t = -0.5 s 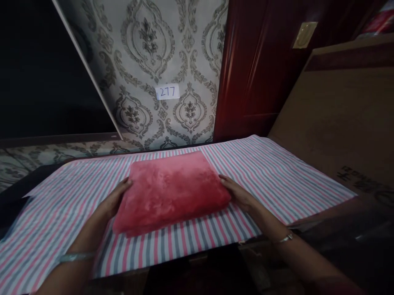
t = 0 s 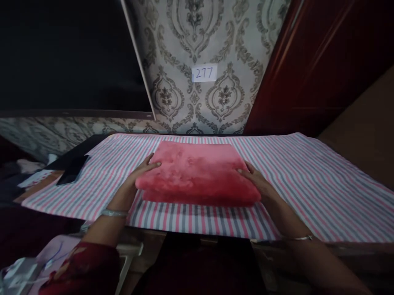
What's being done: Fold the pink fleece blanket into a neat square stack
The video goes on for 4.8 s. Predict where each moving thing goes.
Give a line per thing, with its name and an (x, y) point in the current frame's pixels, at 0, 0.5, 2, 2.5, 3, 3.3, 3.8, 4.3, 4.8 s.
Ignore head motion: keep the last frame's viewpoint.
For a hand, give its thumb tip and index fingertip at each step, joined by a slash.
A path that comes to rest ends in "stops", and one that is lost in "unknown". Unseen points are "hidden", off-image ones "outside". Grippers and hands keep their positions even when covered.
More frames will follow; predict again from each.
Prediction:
pink fleece blanket: (198, 171) (196, 176) (186, 175) (194, 169) (199, 166) (199, 166) (195, 168) stops
left hand: (165, 165)/(160, 156) (163, 165)/(160, 156) (171, 138)/(167, 140) (174, 137)/(169, 141) (158, 166)/(161, 165) (159, 178)/(157, 169) (168, 158)/(162, 146) (185, 161)/(178, 150) (185, 161)/(177, 150)
right hand: (235, 171)/(235, 162) (228, 165)/(228, 157) (219, 143)/(222, 137) (222, 143)/(225, 141) (232, 167)/(227, 162) (229, 177)/(231, 167) (215, 163)/(217, 149) (196, 165)/(196, 153) (196, 165)/(197, 153)

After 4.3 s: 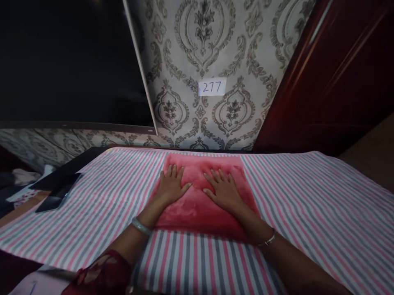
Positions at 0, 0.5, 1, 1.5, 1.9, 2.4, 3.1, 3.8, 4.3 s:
left hand: (190, 184)/(182, 169) (190, 184)/(181, 169) (192, 158)/(188, 151) (189, 161)/(181, 162) (189, 160)/(181, 153) (202, 231)/(210, 207) (201, 229)/(211, 210) (187, 230)/(193, 209) (183, 234)/(193, 213)
right hand: (203, 190)/(203, 174) (203, 190)/(203, 174) (214, 158)/(215, 155) (214, 163)/(218, 164) (214, 163)/(218, 163) (196, 187)/(189, 175) (192, 167)/(191, 158) (176, 189)/(168, 178) (169, 173)/(165, 164)

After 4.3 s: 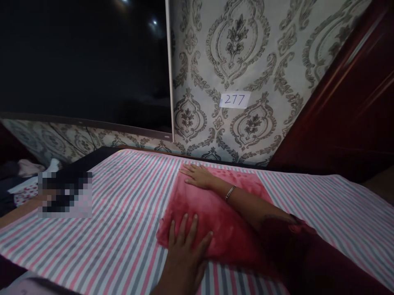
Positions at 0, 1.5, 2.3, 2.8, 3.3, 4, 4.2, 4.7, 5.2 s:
left hand: (197, 254)/(211, 231) (271, 282)/(283, 252) (263, 281)/(281, 255) (267, 268)/(290, 249) (235, 196)/(240, 190) (228, 186)/(230, 175) (228, 186)/(230, 174) (216, 196)/(222, 189) (206, 180)/(207, 171)
right hand: (184, 182)/(179, 171) (238, 202)/(229, 187) (229, 180)/(226, 170) (228, 205)/(219, 190) (224, 245)/(209, 220) (224, 246)/(209, 219) (224, 246)/(209, 220) (193, 257)/(177, 232) (190, 256)/(175, 229)

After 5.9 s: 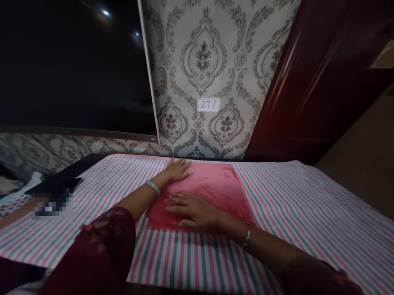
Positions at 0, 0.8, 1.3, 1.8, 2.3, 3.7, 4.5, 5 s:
pink fleece blanket: (201, 195) (201, 195) (201, 195) (204, 195) (218, 175) (215, 222) (213, 219) (213, 219)
left hand: (191, 176)/(191, 165) (195, 199)/(196, 183) (160, 223)/(168, 206) (153, 219)/(167, 202) (157, 138)/(158, 126) (182, 166)/(177, 169) (212, 181)/(205, 175) (194, 176)/(187, 177)
right hand: (178, 227)/(167, 211) (218, 188)/(217, 178) (247, 234)/(237, 213) (252, 226)/(236, 210) (282, 146)/(280, 132) (238, 172)/(237, 170) (215, 178)/(215, 180) (217, 177)/(215, 177)

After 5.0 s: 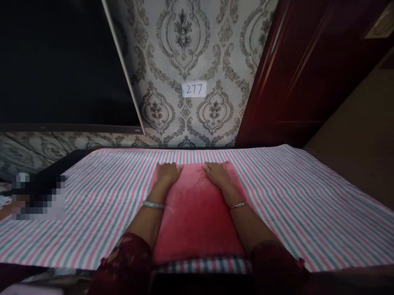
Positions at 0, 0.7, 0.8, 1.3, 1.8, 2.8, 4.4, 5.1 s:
pink fleece blanket: (197, 209) (197, 209) (197, 209) (197, 209) (197, 209) (197, 209) (197, 185) (198, 190)
left hand: (181, 166)/(175, 167) (169, 164)/(165, 167) (167, 164)/(164, 167) (180, 195)/(175, 177) (182, 208)/(176, 184) (161, 250)/(165, 218) (154, 180)/(155, 176) (187, 185)/(179, 168)
right hand: (204, 166)/(203, 166) (219, 162)/(221, 162) (219, 163)/(223, 160) (215, 183)/(215, 169) (216, 190)/(214, 176) (234, 227)/(228, 205) (244, 186)/(240, 189) (200, 180)/(200, 166)

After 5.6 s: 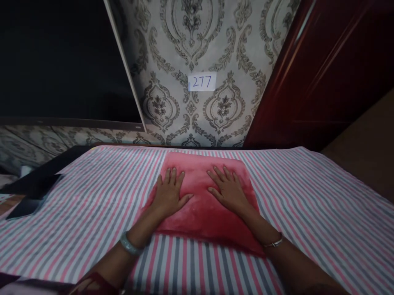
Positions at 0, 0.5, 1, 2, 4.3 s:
pink fleece blanket: (204, 197) (204, 197) (204, 197) (205, 198) (205, 183)
left hand: (192, 194)/(183, 173) (193, 164)/(189, 154) (187, 159)/(185, 157) (172, 169)/(168, 163) (162, 183)/(154, 173)
right hand: (208, 187)/(208, 171) (208, 170)/(207, 162) (209, 164)/(211, 160) (241, 172)/(245, 166) (250, 190)/(252, 177)

